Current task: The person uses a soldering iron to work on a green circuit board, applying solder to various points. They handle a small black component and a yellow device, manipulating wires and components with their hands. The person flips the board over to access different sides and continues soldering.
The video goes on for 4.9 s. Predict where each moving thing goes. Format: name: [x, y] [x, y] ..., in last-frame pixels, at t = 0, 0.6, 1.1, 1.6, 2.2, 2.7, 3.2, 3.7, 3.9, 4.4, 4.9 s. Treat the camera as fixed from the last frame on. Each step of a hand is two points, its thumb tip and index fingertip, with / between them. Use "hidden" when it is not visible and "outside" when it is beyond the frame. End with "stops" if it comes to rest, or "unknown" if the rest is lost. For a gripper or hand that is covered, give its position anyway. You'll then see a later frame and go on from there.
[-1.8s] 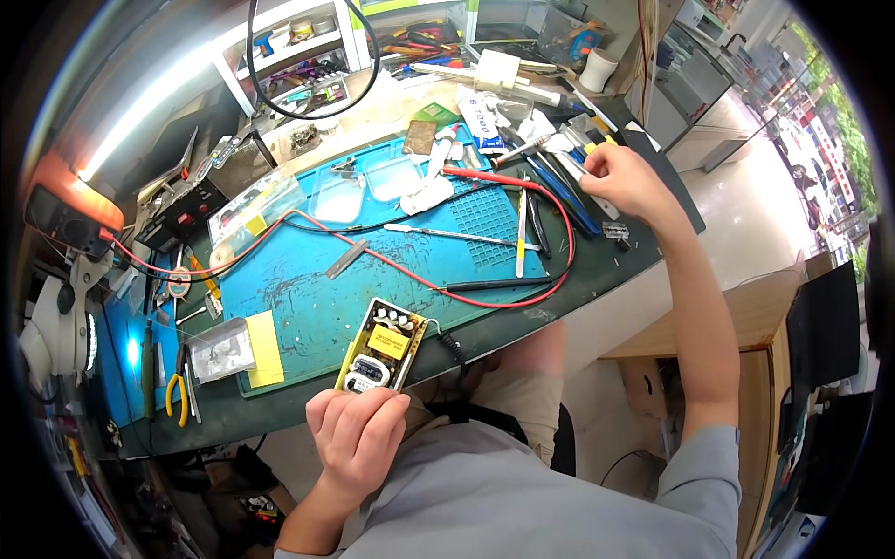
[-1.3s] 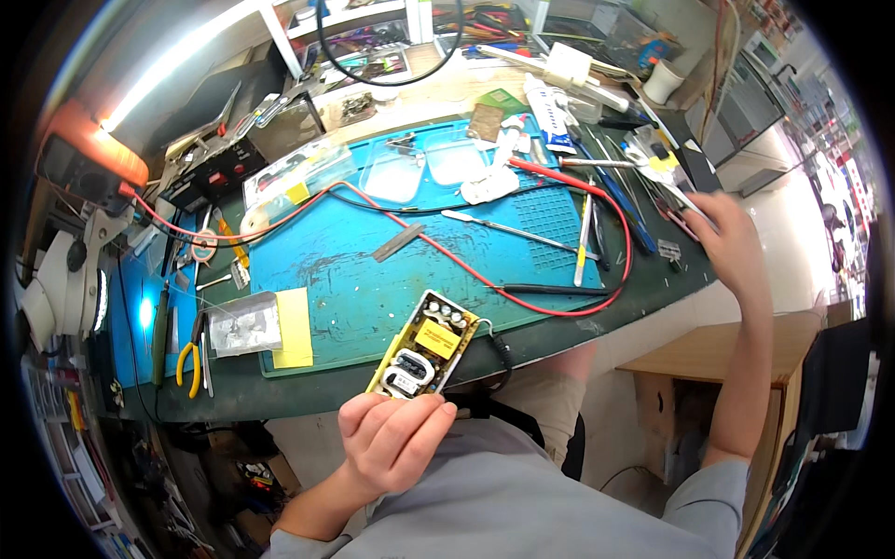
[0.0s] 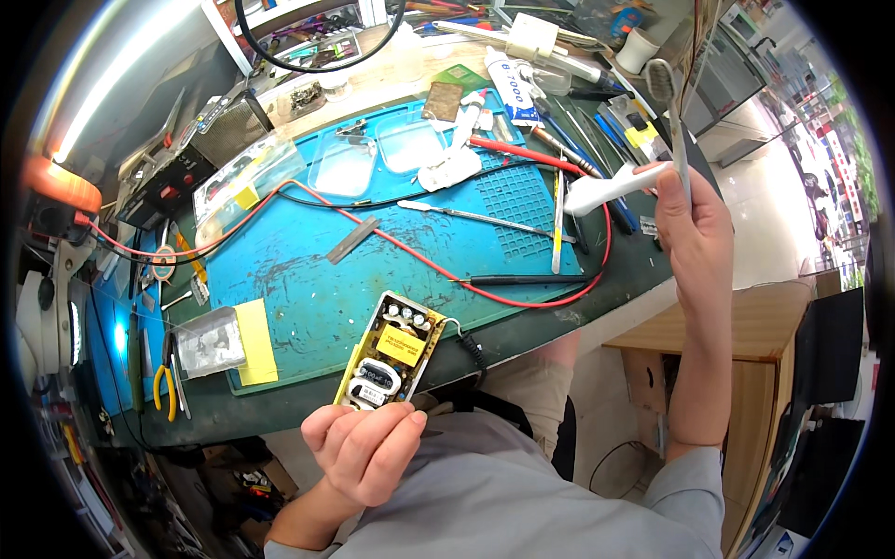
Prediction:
power supply circuit board with yellow transformer: [387, 361] [391, 359] [385, 357] [383, 358] [382, 358] [380, 361] [379, 357] [358, 361] [346, 359] [329, 399] [315, 346]
white toothbrush: [677, 143] [510, 370] [482, 376] [477, 385] [625, 221] [610, 200] stops
folded white tissue: [606, 190] [575, 228] stops
small blue capacitor: hidden hidden hidden hidden hidden hidden hidden [311, 368] [292, 348] [257, 371] [278, 306]
left hand: [399, 415]/[416, 417] [399, 413]/[417, 415] [394, 412]/[412, 413] [386, 412]/[405, 415] [378, 412]/[396, 411] [385, 411]/[394, 411] [362, 408]/[372, 410] [304, 375]/[292, 365] [289, 358]/[278, 346] [258, 381]/[248, 370] [278, 317]/[270, 307]
right hand: [662, 168]/[637, 179] [568, 403]/[525, 362] [534, 422]/[495, 373] [527, 435]/[487, 381] [635, 272]/[635, 223] [479, 338]/[440, 280] [437, 336]/[400, 304] [418, 348]/[403, 298] [408, 344]/[387, 292] [390, 371]/[377, 318] [382, 312]/[372, 251]

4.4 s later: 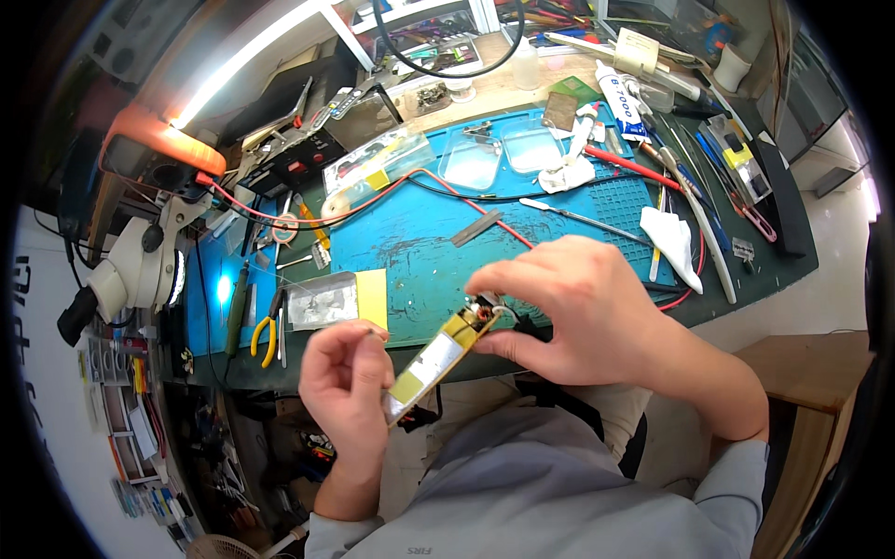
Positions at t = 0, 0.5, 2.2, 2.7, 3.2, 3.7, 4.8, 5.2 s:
power supply circuit board with yellow transformer: [435, 363] [429, 317] [462, 348] [426, 342] [433, 343] [436, 342] [452, 348] [452, 348]
flat gray metal strip: [477, 228] [477, 228] [477, 228] [477, 228] [477, 228] [477, 228] [469, 236] [441, 247]
small blue capacitor: [371, 331] [398, 279] [443, 320] [420, 308] [400, 284] [408, 293] hidden hidden
left hand: [369, 340]/[362, 329] [396, 288]/[390, 279] [432, 322]/[442, 310] [408, 312]/[413, 296] [390, 287]/[388, 284] [400, 292]/[398, 281] [418, 281]/[416, 268] [417, 284]/[416, 270]
right hand: [494, 347]/[491, 298] [495, 295]/[492, 241] [523, 344]/[491, 304] [498, 309]/[491, 280] [499, 313]/[483, 283] [498, 317]/[480, 284] [501, 237]/[494, 226] [455, 261]/[459, 252]

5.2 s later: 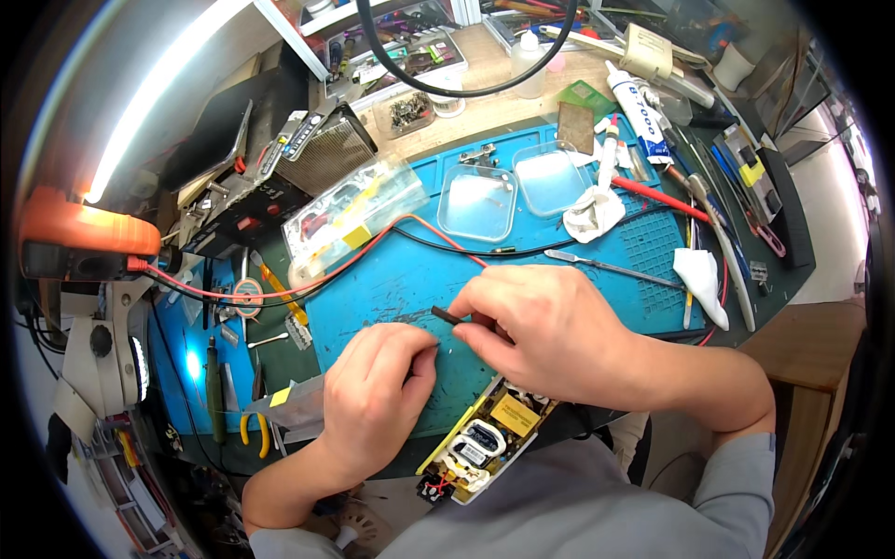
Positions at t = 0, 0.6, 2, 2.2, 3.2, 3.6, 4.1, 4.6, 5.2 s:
small blue capacitor: hidden [440, 340] [436, 330] [436, 328] [439, 333] [440, 334] [431, 321] [426, 322] [429, 329]
left hand: [422, 354]/[422, 345] [430, 349]/[423, 330] [429, 339]/[417, 327] [430, 340]/[419, 327] [427, 356]/[435, 341] [424, 349]/[426, 338] [423, 332]/[419, 313] [423, 333]/[413, 305] [412, 328]/[415, 315]
right hand: [471, 331]/[474, 320] [472, 346]/[487, 337] [475, 334]/[480, 325] [476, 334]/[479, 326] [479, 341]/[488, 333] [479, 336]/[482, 328] [471, 333]/[489, 321] [472, 334]/[494, 327] [474, 336]/[501, 334]

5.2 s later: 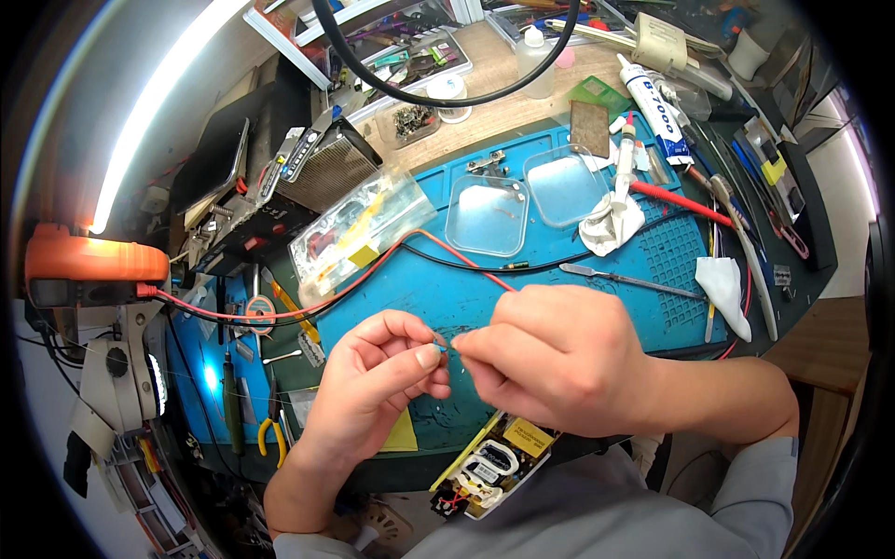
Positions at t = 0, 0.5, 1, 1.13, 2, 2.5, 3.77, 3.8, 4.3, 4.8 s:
flat gray metal strip: [450, 342] [464, 330] [466, 326] [463, 329] [456, 345] [454, 341] [500, 329] stops
small blue capacitor: [441, 348] [442, 347] [443, 337] [443, 338] [436, 331] [438, 334] [455, 343] [455, 343] [467, 360] [486, 432]
left hand: [423, 349]/[427, 334] [431, 352]/[436, 339] [431, 349]/[434, 319] [431, 348]/[433, 317] [423, 342]/[406, 314] [425, 344]/[409, 319] [446, 355]/[450, 327] [446, 356]/[452, 328] [457, 368]/[464, 352] [475, 441]/[477, 424]
right hand: [486, 357]/[514, 357] [488, 347]/[496, 335] [486, 342]/[493, 326] [481, 351]/[488, 335] [484, 365]/[501, 363] [481, 363]/[498, 361] [560, 452]/[517, 370] [560, 454]/[515, 372] [566, 437]/[517, 381] [545, 442]/[504, 377]

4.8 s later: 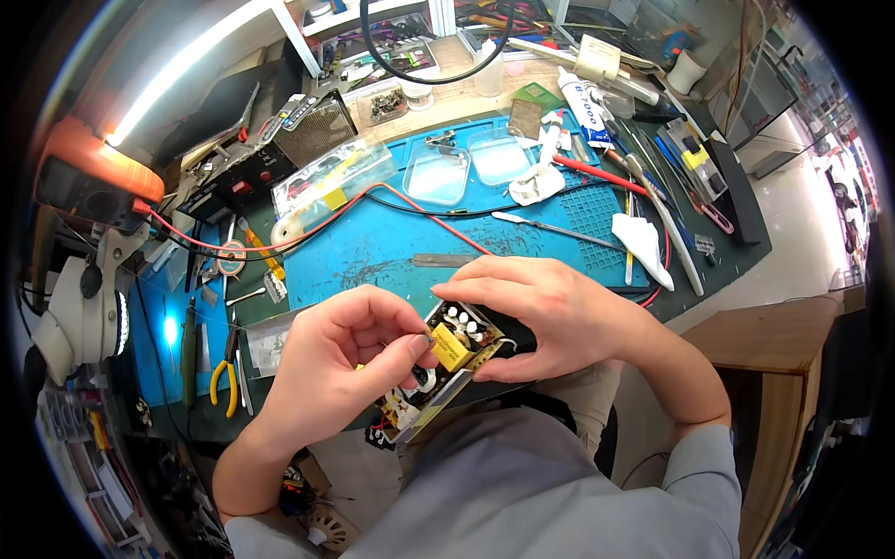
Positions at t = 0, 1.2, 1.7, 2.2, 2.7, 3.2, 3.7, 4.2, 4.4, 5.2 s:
power supply circuit board with yellow transformer: [436, 372] [450, 361] [427, 363] [429, 365] [430, 366] [424, 356] stops
small blue capacitor: [429, 338] [498, 372] hidden hidden hidden [471, 358] [476, 347] [477, 348] stops
left hand: [420, 345]/[422, 331] [474, 380]/[455, 334] [432, 404]/[405, 334] [434, 401]/[401, 326] [434, 402]/[402, 323] [429, 391]/[385, 299] stops
right hand: [484, 368]/[446, 294] [513, 374]/[505, 366] [495, 362]/[497, 359] [486, 359]/[491, 353] [487, 362]/[491, 356] [482, 351]/[483, 342] [485, 346]/[486, 333] [486, 347]/[484, 336] [486, 347]/[484, 336] [488, 350]/[490, 340]

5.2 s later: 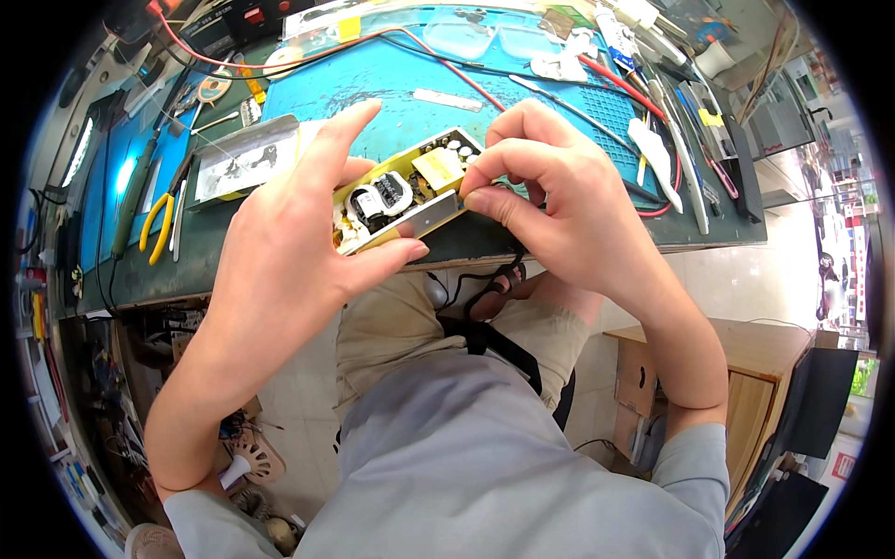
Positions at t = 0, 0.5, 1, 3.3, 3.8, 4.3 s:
power supply circuit board with yellow transformer: [403, 191] [394, 183] [389, 184] [378, 147] [384, 145] [389, 145]
small blue capacitor: [463, 201] [456, 191] hidden [417, 121] stops
left hand: [394, 243]/[375, 104] [389, 236]/[365, 103] [382, 227]/[375, 113] [342, 152]/[389, 113] [345, 136]/[400, 108] [353, 149]/[406, 111]
right hand: [480, 199]/[486, 186] [479, 190]/[475, 175] [484, 184]/[471, 167] [436, 118]/[428, 116] [443, 115]/[438, 111] [452, 114]/[450, 109]

